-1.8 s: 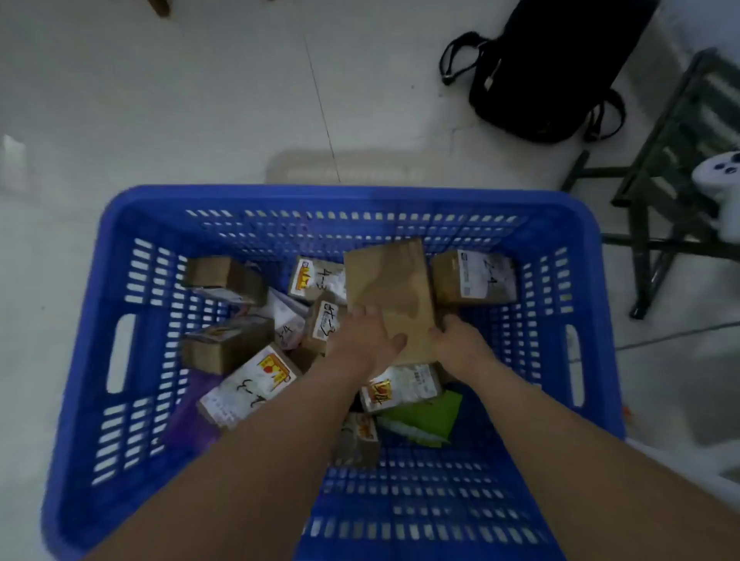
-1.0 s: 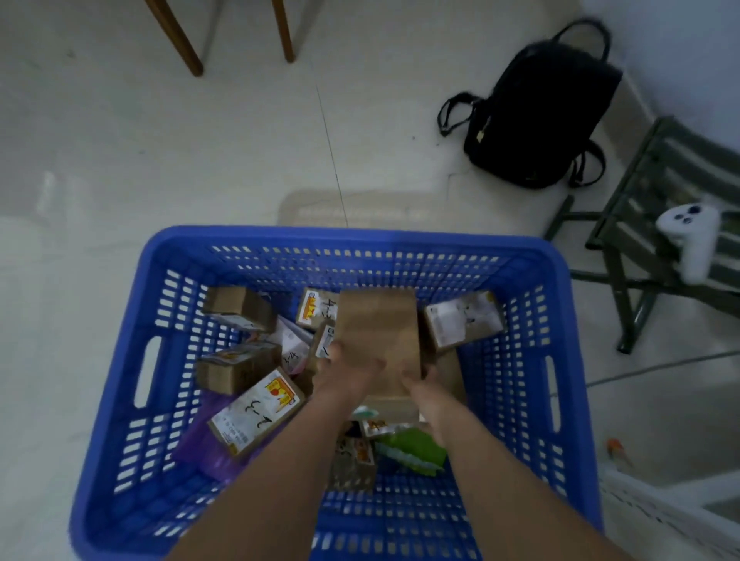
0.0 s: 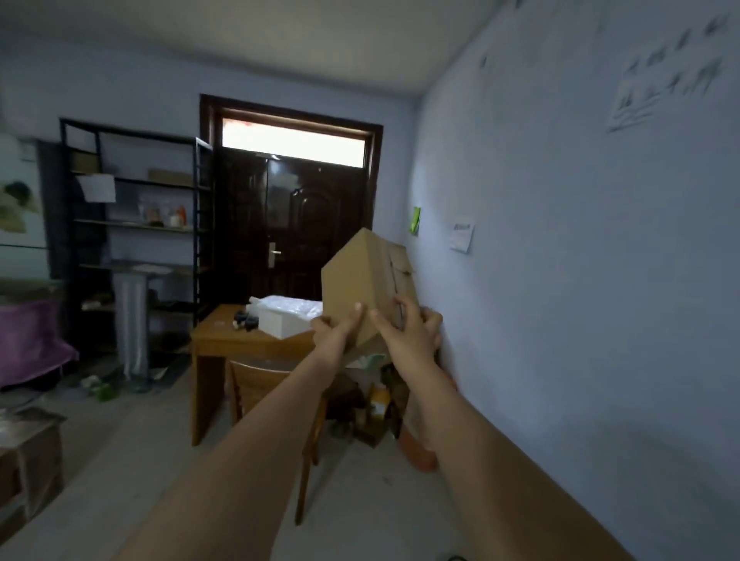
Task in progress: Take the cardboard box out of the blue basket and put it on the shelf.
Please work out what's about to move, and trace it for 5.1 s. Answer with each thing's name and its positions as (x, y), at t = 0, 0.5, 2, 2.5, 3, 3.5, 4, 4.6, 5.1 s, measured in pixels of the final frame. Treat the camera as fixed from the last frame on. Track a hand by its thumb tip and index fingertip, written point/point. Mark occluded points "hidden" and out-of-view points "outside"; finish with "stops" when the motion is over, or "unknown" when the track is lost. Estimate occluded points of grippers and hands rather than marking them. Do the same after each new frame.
large cardboard box marked 2-4: (369, 289) (343, 254) (384, 288) (509, 365) hidden hidden hidden hidden hidden
left hand: (362, 300)/(335, 315) (335, 285)/(358, 295) (361, 330)/(356, 298) (473, 410)/(465, 364) unknown
right hand: (370, 308)/(391, 295) (341, 284)/(378, 256) (405, 293)/(428, 269) (539, 385)/(556, 375) unknown

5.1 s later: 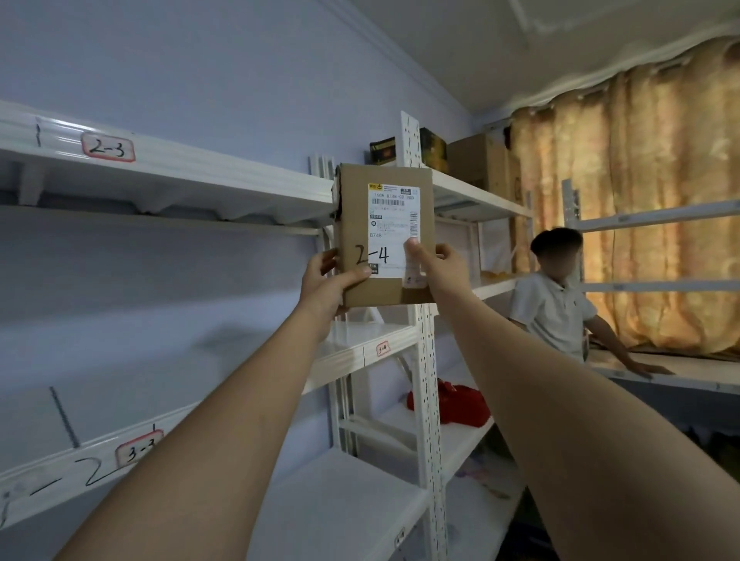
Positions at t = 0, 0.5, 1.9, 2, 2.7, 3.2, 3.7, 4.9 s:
large cardboard box marked 2-4: (386, 236) (383, 167) (370, 148) (369, 148) (365, 149) (366, 149) (366, 151) hidden
left hand: (368, 266)/(342, 248) (370, 187)/(339, 175) (364, 159)/(344, 154) (363, 161)/(343, 156) (357, 173)/(342, 157) (357, 177)/(343, 165) (354, 177)/(342, 169) unknown
right hand: (408, 239)/(417, 248) (398, 198)/(397, 198) (380, 163)/(374, 167) (379, 162)/(373, 167) (372, 174)/(374, 170) (371, 177)/(373, 171) (369, 179)/(369, 178) outside

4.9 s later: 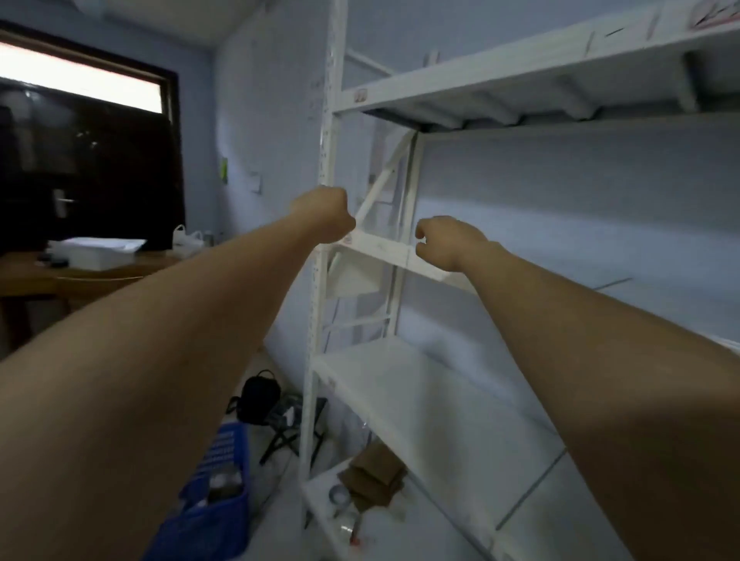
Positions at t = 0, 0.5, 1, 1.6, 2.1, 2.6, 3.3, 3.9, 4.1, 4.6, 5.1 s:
small taped cardboard box marked 4-3: hidden (168, 506) (168, 506) (168, 506) (168, 506) (168, 506) (168, 505) (171, 478) (171, 445) (178, 278) (169, 150)
left hand: (349, 217)/(339, 215) (217, 299)/(213, 300) (175, 341)/(170, 338) (153, 364)/(151, 365) (170, 365)/(168, 367) (172, 414)/(171, 417) (161, 494)/(154, 500) (162, 472)/(157, 478) (160, 441)/(157, 446) (169, 286)/(168, 286) (170, 167)/(162, 163)
right hand: (422, 241)/(421, 233) (249, 302)/(251, 303) (206, 333)/(207, 337) (186, 359)/(188, 363) (195, 365)/(196, 368) (198, 413)/(199, 411) (179, 495)/(183, 497) (183, 466)/(183, 469) (188, 429)/(187, 436) (187, 262)/(183, 264) (177, 154)/(175, 156)

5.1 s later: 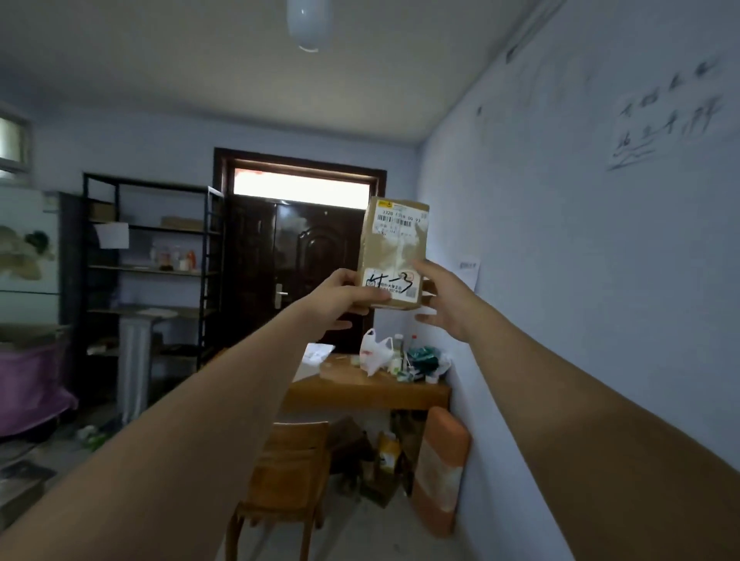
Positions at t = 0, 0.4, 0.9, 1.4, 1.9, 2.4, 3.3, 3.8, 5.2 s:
small taped cardboard box marked 4-3: (393, 253) (391, 205) (421, 228) (491, 243) hidden hidden hidden hidden hidden
left hand: (390, 294)/(371, 283) (388, 253)/(376, 249) (407, 280)/(402, 270) (475, 293)/(474, 282) outside unknown
right hand: (408, 261)/(401, 266) (404, 217)/(411, 208) (430, 243)/(448, 232) (498, 263)/(522, 246) unknown

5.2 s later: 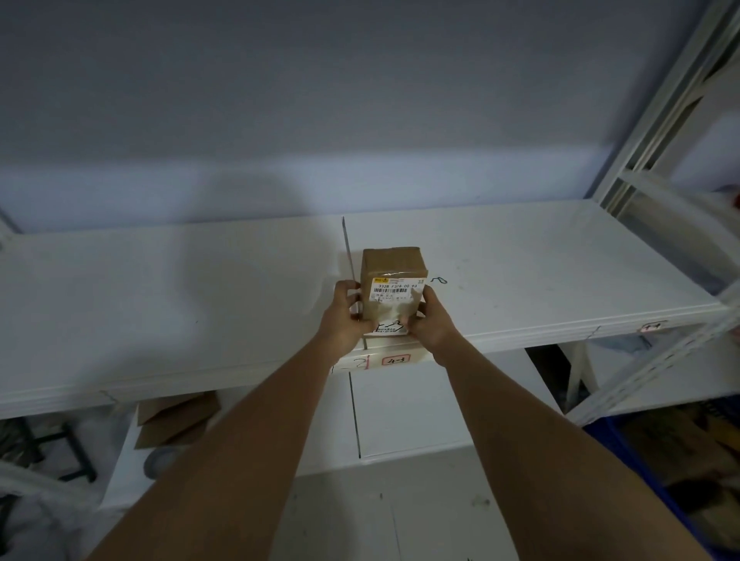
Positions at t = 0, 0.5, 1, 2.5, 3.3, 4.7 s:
left hand: (376, 330)/(362, 290) (316, 345)/(307, 323) outside outside outside unknown
right hand: (406, 322)/(406, 290) (411, 339)/(409, 341) (41, 412)/(57, 405) outside outside unknown

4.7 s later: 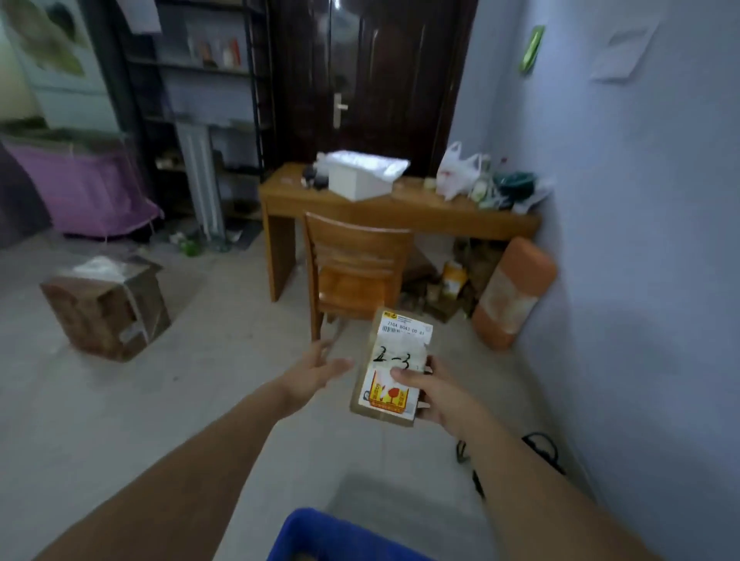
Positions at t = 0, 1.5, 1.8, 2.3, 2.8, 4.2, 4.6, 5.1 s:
small cardboard box marked 2-3: (393, 367) outside outside hidden hidden hidden hidden hidden
left hand: (363, 356)/(342, 336) (494, 174)/(457, 114) (612, 199)/(544, 133) unknown
right hand: (388, 378)/(402, 362) (511, 77)/(516, 74) (643, 156)/(631, 130) unknown

